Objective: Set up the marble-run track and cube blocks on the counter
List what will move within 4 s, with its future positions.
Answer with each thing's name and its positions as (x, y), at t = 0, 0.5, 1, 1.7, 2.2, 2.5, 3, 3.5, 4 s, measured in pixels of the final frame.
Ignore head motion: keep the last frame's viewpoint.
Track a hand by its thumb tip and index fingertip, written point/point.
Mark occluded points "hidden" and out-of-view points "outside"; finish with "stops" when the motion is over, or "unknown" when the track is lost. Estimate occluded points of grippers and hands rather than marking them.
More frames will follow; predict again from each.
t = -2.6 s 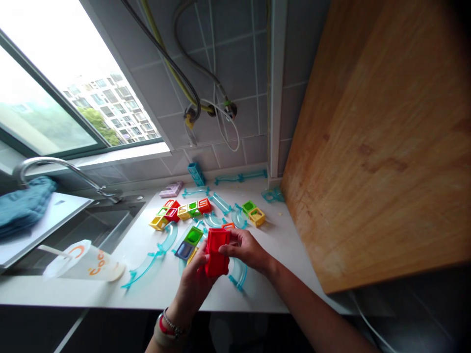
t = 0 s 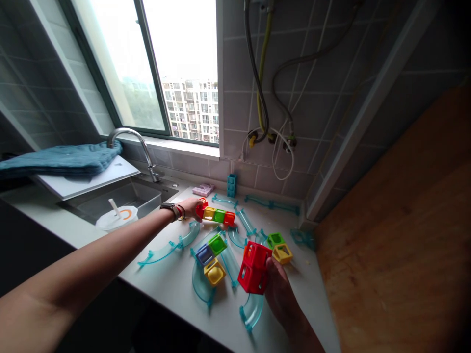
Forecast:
red two-cube block: (255, 268) (258, 265) (261, 261) (263, 257) (260, 259) (258, 259) (256, 263) (253, 266) (250, 270)
red cube block: (200, 211) (207, 216) (216, 213) (231, 292) (237, 289) (235, 289) (236, 291) (236, 296) (235, 302)
left hand: (206, 211)/(204, 209) (209, 224)/(214, 215) (219, 221)/(217, 206) (243, 296)/(237, 274) (249, 291)/(242, 272) (248, 291)/(242, 270) (249, 293)/(244, 271) (245, 288)/(245, 275) (244, 293)/(245, 277)
right hand: (268, 257)/(257, 249) (271, 255)/(258, 247) (275, 254)/(261, 245) (277, 255)/(265, 242) (276, 257)/(262, 246) (275, 259)/(261, 247) (268, 264)/(258, 247) (265, 267)/(254, 251) (261, 272)/(250, 256)

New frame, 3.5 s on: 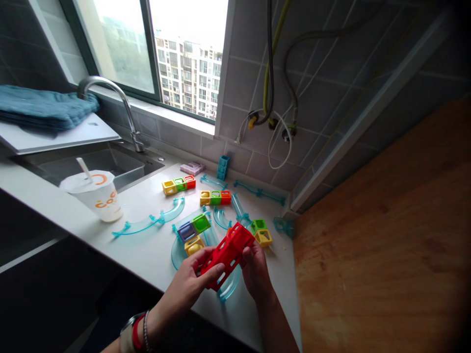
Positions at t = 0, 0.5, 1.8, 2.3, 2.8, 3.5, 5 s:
red two-cube block: (234, 246) (231, 250) (268, 235) (247, 232) (254, 235) (251, 234) (236, 161)
red cube block: (214, 272) (213, 277) (241, 249) (222, 246) (227, 249) (223, 241) (228, 173)
left hand: (224, 265)/(225, 254) (223, 270)/(225, 256) (250, 258)/(256, 230) (233, 255)/(241, 231) (237, 253)/(242, 228) (233, 245)/(235, 227) (196, 228)/(201, 230)
right hand: (247, 248)/(237, 233) (242, 252)/(233, 237) (280, 248)/(259, 231) unknown

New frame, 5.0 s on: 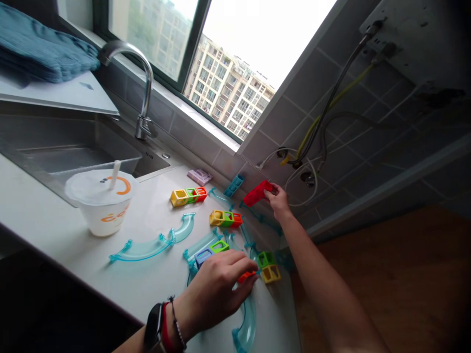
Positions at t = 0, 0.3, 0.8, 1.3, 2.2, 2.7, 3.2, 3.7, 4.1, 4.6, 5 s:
red two-cube block: (261, 190) (254, 186) (248, 188) (247, 189) (246, 190) (245, 190) (245, 190) (245, 189) (244, 189) (240, 194) (245, 191)
red cube block: (249, 199) (244, 195) (238, 197) (237, 198) (236, 198) (236, 198) (236, 198) (237, 198) (237, 198) (235, 200) (234, 194)
left hand: (254, 277)/(257, 279) (248, 268)/(250, 271) (246, 263)/(249, 266) (247, 261)/(250, 265) (247, 261)/(249, 264) (248, 261)/(250, 265) (248, 262)/(251, 265) (249, 263)/(253, 266) (246, 260)/(248, 264) (244, 256)/(247, 261) (242, 250)/(245, 252)
right hand: (264, 189)/(269, 185) (257, 180)/(258, 179) (251, 182)/(252, 181) (249, 184)/(250, 182) (247, 185)/(248, 183) (247, 185)/(248, 183) (244, 191)/(248, 183) (244, 189)/(247, 183) (245, 193)/(246, 179) (244, 187)/(233, 182) (254, 192)/(243, 177)

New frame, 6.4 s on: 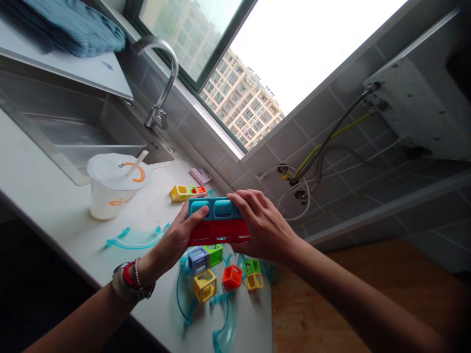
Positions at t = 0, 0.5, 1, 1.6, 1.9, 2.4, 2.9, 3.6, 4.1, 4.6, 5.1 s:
red two-cube block: (230, 231) (229, 232) (234, 237) (236, 240) (237, 242) (232, 228) (241, 235) (246, 242) (252, 197) (234, 195) (231, 195)
red cube block: (199, 234) (199, 235) (199, 238) (200, 241) (201, 241) (200, 233) (210, 242) (218, 248) (242, 201) (227, 199) (226, 198)
teal three-cube block: (219, 209) (220, 211) (221, 211) (223, 215) (224, 216) (218, 207) (226, 215) (232, 221) (246, 187) (229, 189) (225, 189)
left hand: (209, 206)/(208, 195) (212, 209)/(211, 199) (217, 215)/(219, 206) (221, 224)/(224, 214) (207, 208)/(223, 207) (209, 206)/(216, 202) (226, 229)/(220, 212) (231, 233)/(222, 215) (218, 219)/(217, 225) (217, 215)/(218, 222) (217, 214)/(213, 234)
right hand: (230, 240)/(226, 197) (230, 242)/(225, 197) (242, 245)/(243, 200) (243, 251)/(245, 204) (244, 252)/(247, 205) (245, 238)/(249, 190) (246, 225)/(239, 216) (244, 232)/(244, 215) (248, 192)/(252, 184) (231, 188)/(234, 183) (225, 187)/(227, 180)

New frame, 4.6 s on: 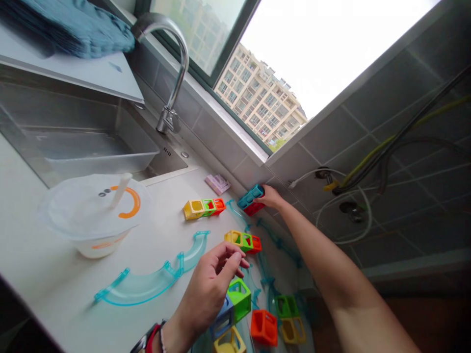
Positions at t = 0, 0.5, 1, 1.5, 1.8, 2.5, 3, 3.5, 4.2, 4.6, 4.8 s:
yellow cube block: (194, 210) (194, 210) (195, 208) (270, 218) (304, 277) (284, 267) (306, 253) (284, 268) hidden hidden hidden
green cube block: (208, 208) (208, 208) (208, 204) (259, 239) (290, 314) (260, 290) (259, 283) (239, 265) (270, 304) (285, 319) (292, 306)
orange cube block: (219, 206) (219, 206) (214, 203) (250, 259) (270, 343) (232, 304) (230, 300) (215, 287) (238, 309) (253, 316) (252, 323)
left hand: (244, 254)/(245, 261) (244, 252)/(239, 282) (240, 257)/(236, 281) (237, 257)/(217, 226) (260, 289)/(246, 241) (258, 313)/(248, 241) (256, 300)/(240, 235) (242, 283)/(221, 224) (259, 323)/(260, 257) (271, 342)/(271, 274) (263, 334)/(268, 278)
right hand: (254, 197)/(257, 191) (248, 199)/(250, 189) (210, 211)/(206, 199) (256, 236)/(257, 231) (277, 313)/(269, 269) (288, 291)/(290, 247) (301, 258)/(304, 238) (284, 259)/(285, 256) (266, 320)/(264, 268) (274, 330)/(275, 289) (286, 322)/(285, 282)

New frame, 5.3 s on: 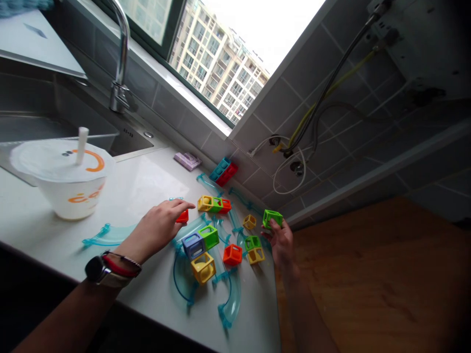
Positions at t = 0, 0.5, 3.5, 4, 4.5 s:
green cube block: (272, 221) (271, 238) hidden hidden outside
orange cube block: (182, 216) (184, 219) (197, 226) stops
green cube block: (252, 243) (252, 243) hidden hidden outside
yellow cube block: (255, 256) (255, 256) (282, 271) (277, 271) (319, 294)
right hand: (271, 221)/(272, 220) (271, 237)/(269, 238) (270, 265)/(271, 262) (267, 265)/(270, 260) outside/(257, 340)

